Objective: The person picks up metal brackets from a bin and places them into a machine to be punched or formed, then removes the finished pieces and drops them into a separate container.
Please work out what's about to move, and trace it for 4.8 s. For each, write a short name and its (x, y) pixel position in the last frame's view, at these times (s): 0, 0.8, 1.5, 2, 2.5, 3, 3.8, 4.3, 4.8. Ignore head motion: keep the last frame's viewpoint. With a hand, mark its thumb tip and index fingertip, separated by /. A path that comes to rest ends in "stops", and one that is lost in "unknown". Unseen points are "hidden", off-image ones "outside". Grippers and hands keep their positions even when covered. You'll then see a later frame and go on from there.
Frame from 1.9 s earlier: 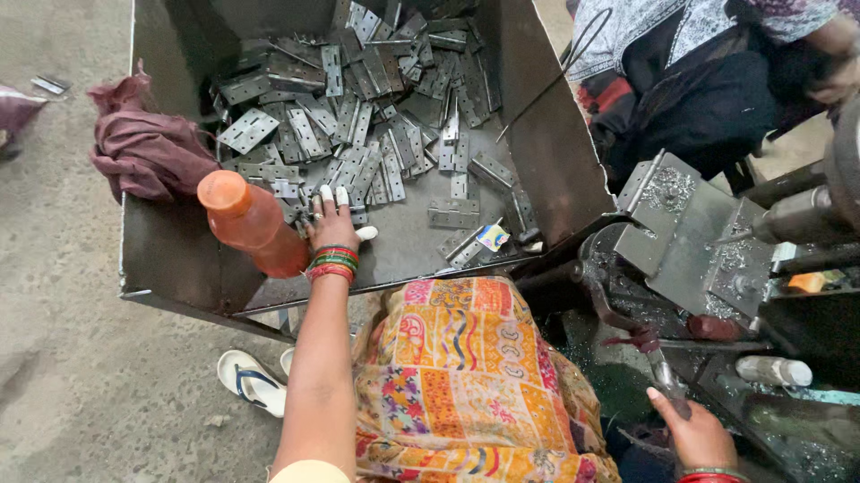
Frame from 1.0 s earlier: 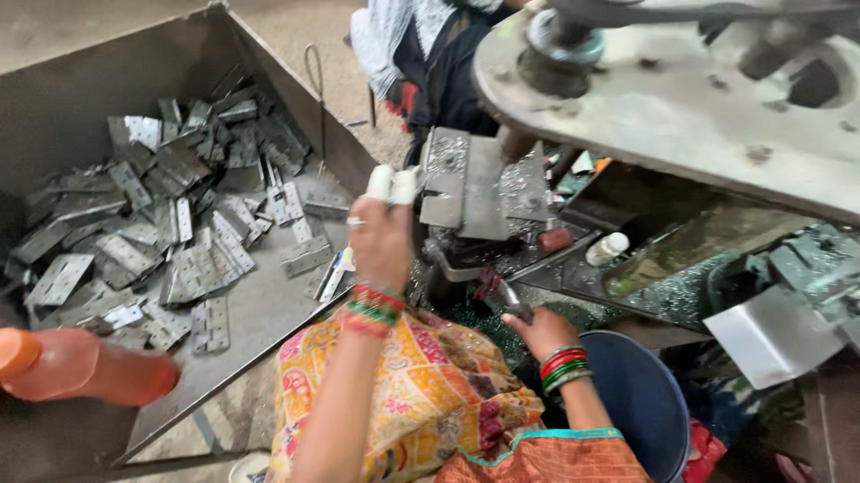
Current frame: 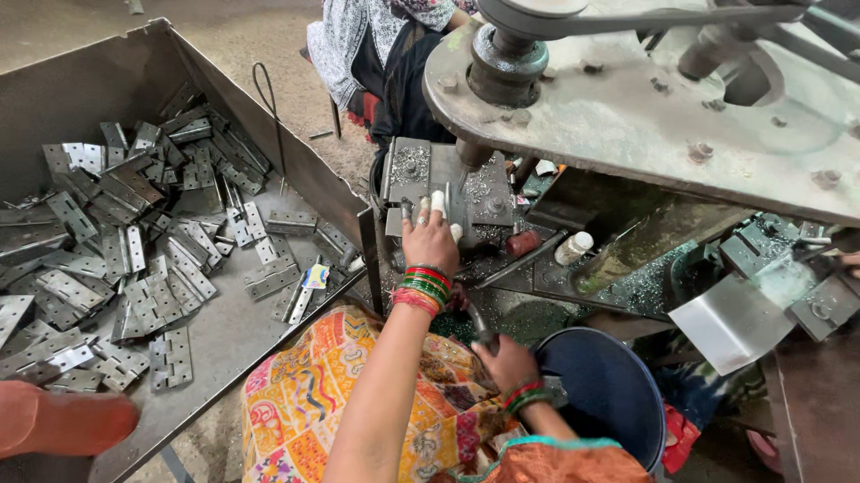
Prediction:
steel hinge with holes: (451, 209) (450, 185) (450, 167) (464, 244) (446, 214) (449, 200) (448, 202) (449, 194) (448, 181)
metal machine lever handle: (484, 333) (485, 306) (481, 331) (484, 308) (482, 309) (487, 319) (481, 301) stops
left hand: (454, 228)/(444, 228) (439, 212)/(440, 214) (441, 202)/(441, 205) (450, 259)/(451, 238) (442, 233)/(435, 211) (451, 221)/(444, 216) (452, 222)/(441, 215) (451, 217)/(445, 214) (441, 212)/(440, 211)
right hand: (475, 345)/(491, 353) (477, 324)/(500, 327) (468, 341)/(491, 346) (473, 323)/(494, 330) (472, 325)/(492, 326) (475, 332)/(497, 334) (475, 320)/(499, 325) (478, 323)/(501, 324) (477, 322)/(495, 329)

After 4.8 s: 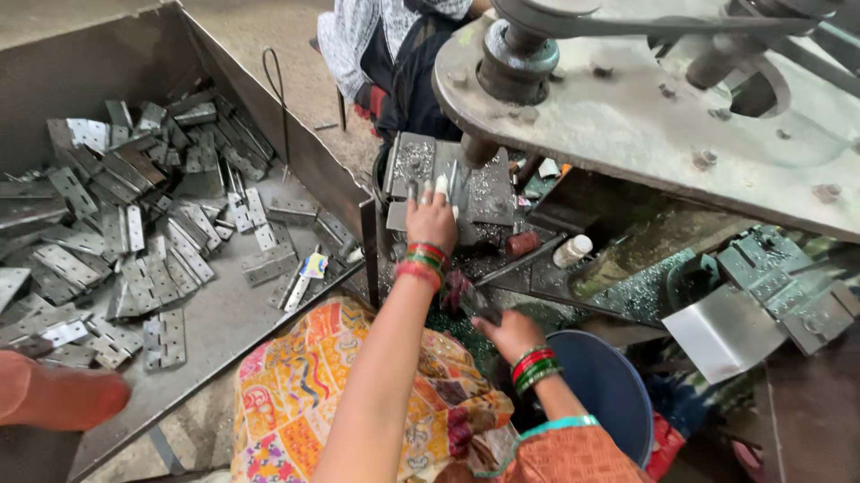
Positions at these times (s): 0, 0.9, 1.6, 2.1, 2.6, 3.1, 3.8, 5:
steel hinge with holes: (454, 182) (446, 161) stops
steel hinge with holes: (270, 266) (270, 266) (275, 263) (386, 218) (451, 218) (450, 199) (451, 196) (451, 188)
metal machine lever handle: (482, 307) (491, 326) (496, 319) (483, 319) stops
left hand: (446, 213)/(445, 212) (414, 234)/(416, 214) (253, 278)/(245, 269) (389, 245)/(391, 234) (449, 252)/(445, 235) (446, 225)/(441, 220) (448, 222)/(443, 217) (448, 213)/(446, 209)

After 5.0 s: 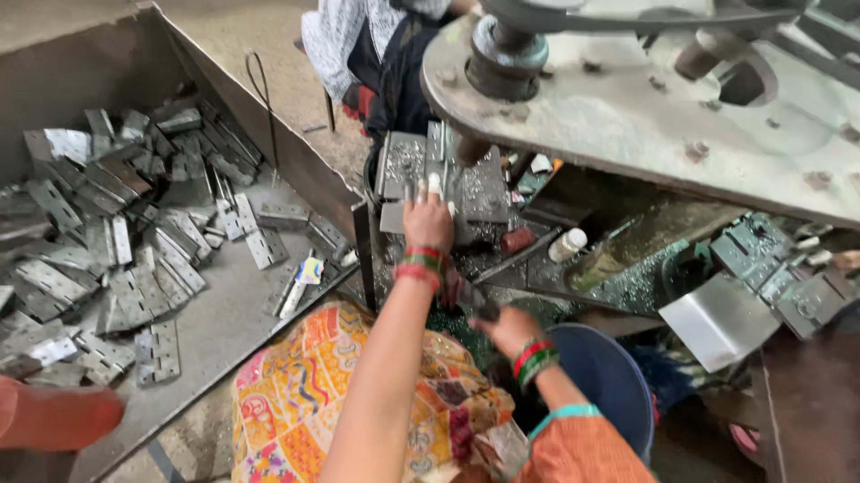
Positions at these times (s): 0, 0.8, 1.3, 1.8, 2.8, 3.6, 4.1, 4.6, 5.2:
steel hinge with holes: (446, 181) (442, 158) (458, 238) (439, 210) (444, 185) (442, 159) (439, 151) hidden hidden
steel hinge with holes: (266, 247) (266, 247) (266, 247) (266, 247) (266, 247) (266, 247) (266, 247) (266, 243) (220, 301)
metal machine lever handle: (481, 307) (475, 323) (478, 306) (476, 308) (473, 328) (478, 303) (483, 305) (498, 308) (498, 311)
left hand: (443, 206)/(440, 202) (436, 194)/(438, 197) (446, 253)/(444, 234) (442, 233)/(440, 224) (448, 207)/(438, 206) (439, 200)/(438, 201) (434, 196)/(431, 184) (290, 243)/(282, 233) (210, 322)/(210, 308)
right hand: (472, 323)/(496, 324) (463, 334)/(476, 333) (465, 320)/(495, 336) (466, 323)/(486, 326) (462, 340)/(481, 342) (470, 319)/(481, 317) (476, 319)/(505, 330) (484, 321)/(512, 337) (490, 324)/(519, 341)

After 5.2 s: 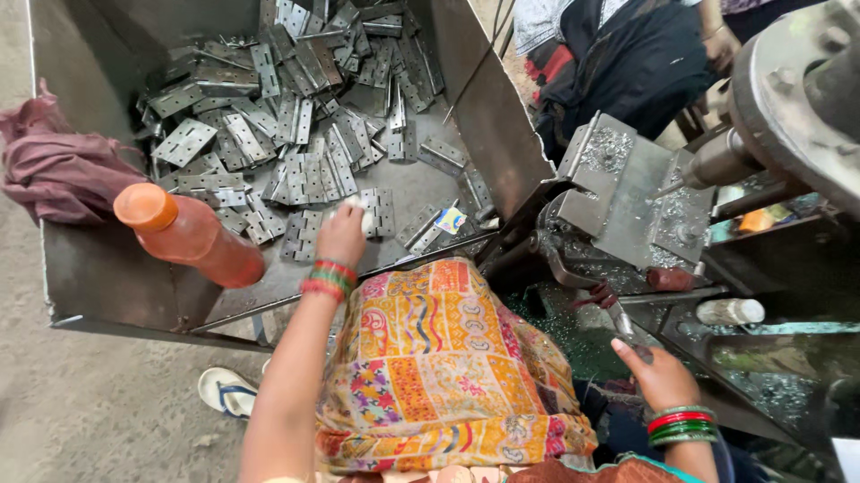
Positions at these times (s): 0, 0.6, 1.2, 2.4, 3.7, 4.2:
steel hinge with holes: (372, 213) (370, 238) (413, 233) (645, 205) (660, 173) (676, 264)
metal machine lever handle: (630, 335) (634, 334) (617, 327) (606, 326) (599, 341) (608, 326)
left hand: (356, 228)/(359, 215) (370, 221)/(364, 201) (409, 238)/(420, 233) (619, 228)/(608, 222) (616, 207)/(613, 210) (629, 264)/(639, 247)
right hand: (619, 344)/(638, 373) (620, 340)/(635, 363) (604, 335)/(618, 353) (595, 341)/(613, 349) (586, 351)/(601, 358) (593, 333)/(599, 337)

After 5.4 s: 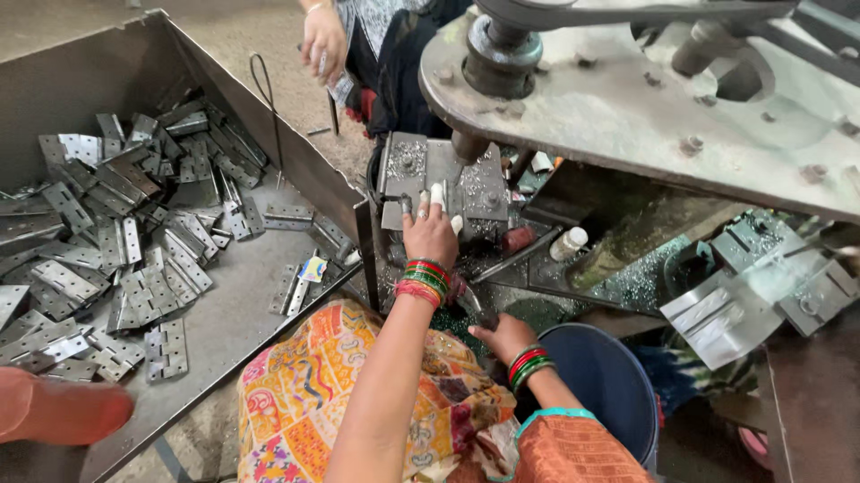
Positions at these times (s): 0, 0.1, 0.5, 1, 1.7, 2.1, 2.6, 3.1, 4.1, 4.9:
steel hinge with holes: (447, 201) (449, 199) (445, 194) (447, 192) (444, 177) (443, 166) (430, 156) hidden hidden hidden
steel hinge with holes: (289, 291) (289, 291) (289, 291) (289, 291) (289, 291) (289, 291) (289, 291) (271, 301) (382, 197) (448, 208)
small white, blue and yellow packet: (313, 268) (313, 268) (313, 268) (313, 268) (313, 268) (313, 268) (313, 268) (308, 271) (308, 288) (308, 288)
left hand: (448, 220)/(441, 212) (443, 221)/(440, 215) (443, 214)/(438, 209) (442, 217)/(439, 212) (440, 203)/(437, 203) (440, 208)/(440, 205) (442, 189)/(439, 186) (302, 283)/(291, 280) (383, 230)/(379, 213) (446, 230)/(439, 225)

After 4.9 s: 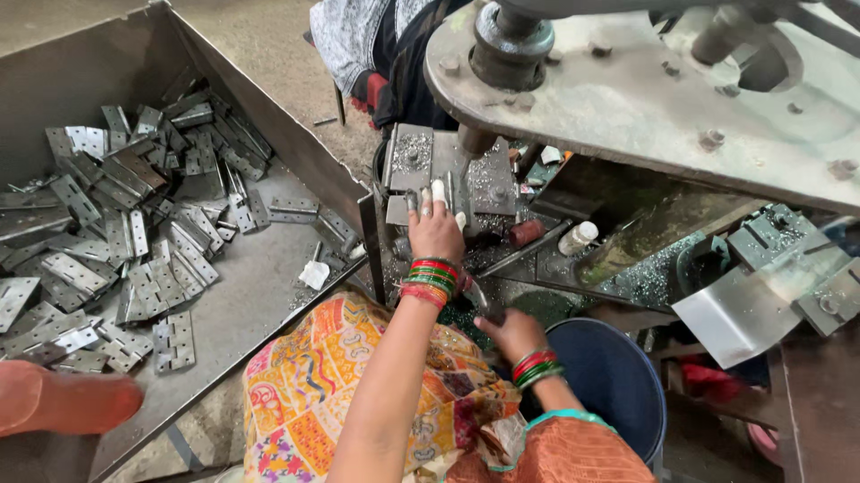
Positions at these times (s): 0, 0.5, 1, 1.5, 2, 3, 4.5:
steel hinge with holes: (451, 199) (452, 184) (450, 178) (449, 168) (453, 164) (456, 212) (453, 172)
metal machine lever handle: (486, 307) (487, 317) (486, 322) (487, 324) (487, 333) (486, 306) (484, 320)
left hand: (450, 222)/(443, 216) (451, 206)/(448, 208) (450, 203)/(444, 203) (450, 197)/(444, 194) (448, 192)/(448, 193) (453, 236)/(454, 225) (448, 196)/(444, 194)

